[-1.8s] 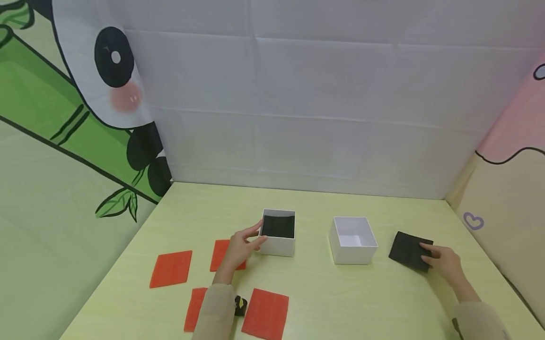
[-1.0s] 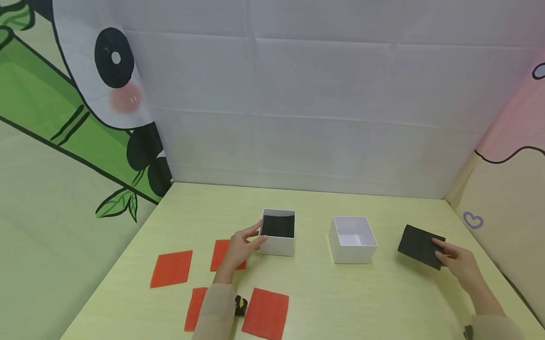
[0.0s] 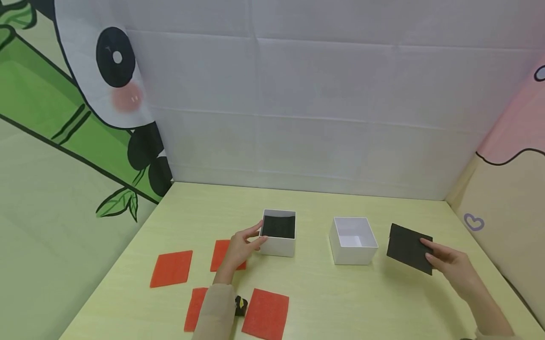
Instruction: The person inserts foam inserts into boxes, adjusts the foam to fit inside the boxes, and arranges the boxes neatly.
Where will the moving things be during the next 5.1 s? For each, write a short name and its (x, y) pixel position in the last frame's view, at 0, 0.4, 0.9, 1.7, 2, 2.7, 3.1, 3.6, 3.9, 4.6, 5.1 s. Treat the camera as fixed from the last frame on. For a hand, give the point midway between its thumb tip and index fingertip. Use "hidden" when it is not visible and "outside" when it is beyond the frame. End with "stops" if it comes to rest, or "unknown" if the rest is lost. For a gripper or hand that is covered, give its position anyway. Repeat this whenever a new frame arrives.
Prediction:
black square foam insert: (410, 248) (400, 250) (388, 250) (366, 247) (356, 247) (333, 243) (321, 240) (311, 235) (306, 233) (296, 222) (287, 217)
right hand: (410, 244) (400, 248) (388, 248) (367, 244) (359, 245) (338, 240) (326, 237) (315, 233) (310, 230) (298, 218) (289, 212)

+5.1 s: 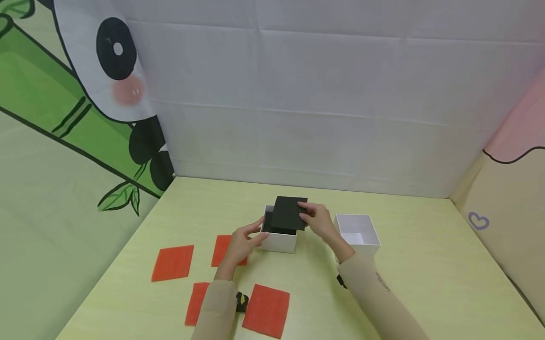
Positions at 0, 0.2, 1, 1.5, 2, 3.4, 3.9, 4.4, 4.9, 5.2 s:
black square foam insert: (289, 213) (287, 212) (279, 218) (279, 219) (279, 221) (281, 214) (282, 214) (284, 213) (289, 213) (289, 213)
right hand: (291, 209) (289, 208) (284, 208) (282, 213) (281, 221) (270, 217) (272, 212) (276, 208) (288, 204) (295, 204)

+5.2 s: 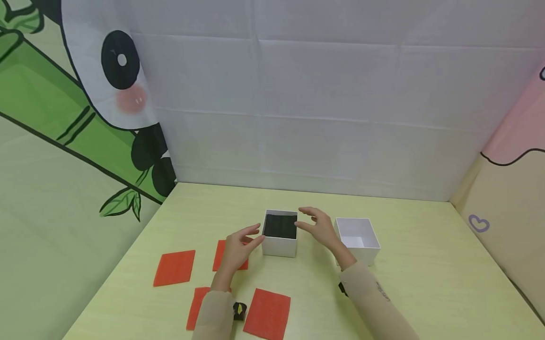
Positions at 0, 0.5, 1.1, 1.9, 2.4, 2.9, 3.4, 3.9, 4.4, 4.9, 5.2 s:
left hand: (255, 230) (255, 232) (259, 239) (267, 243) (264, 250) (266, 254) (266, 259) (266, 263) (269, 269) (276, 284) (277, 296)
right hand: (289, 216) (299, 217) (312, 218) (339, 223) (352, 231) (362, 234) (367, 237) (371, 232) stops

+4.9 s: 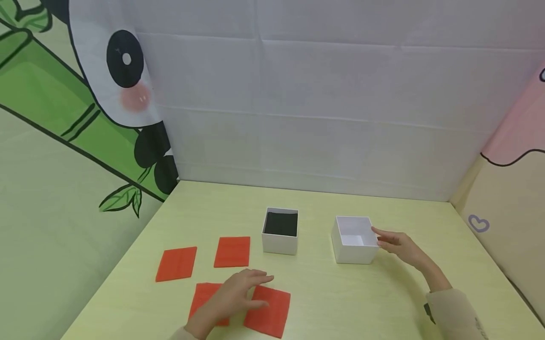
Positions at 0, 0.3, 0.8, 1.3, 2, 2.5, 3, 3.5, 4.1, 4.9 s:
red square foam insert: (268, 312) (268, 312) (268, 312) (256, 317) (258, 316) (265, 311) (270, 304) (284, 292) (300, 281) (323, 257)
left hand: (264, 289) (264, 302) (264, 313) (260, 313) (257, 304) (263, 296) (267, 291) (278, 276) (292, 264) (310, 243)

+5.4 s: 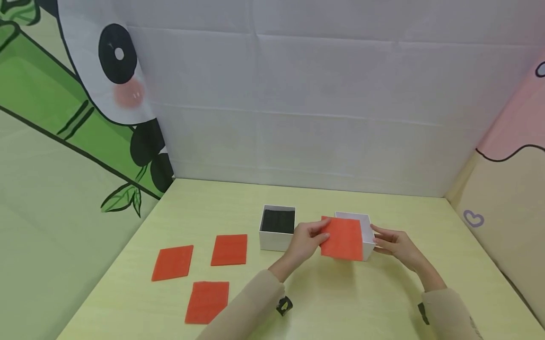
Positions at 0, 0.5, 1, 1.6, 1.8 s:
red square foam insert: (341, 238) (350, 230) stops
left hand: (322, 226) (330, 218) stops

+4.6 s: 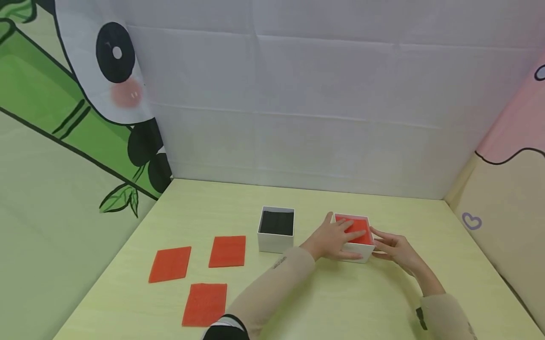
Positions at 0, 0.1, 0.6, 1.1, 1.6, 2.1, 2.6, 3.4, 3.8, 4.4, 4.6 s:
left hand: (353, 245) (353, 248) (358, 247) (359, 248) (359, 244) (356, 247) (349, 251) (331, 262) (315, 265) (293, 270) (283, 273)

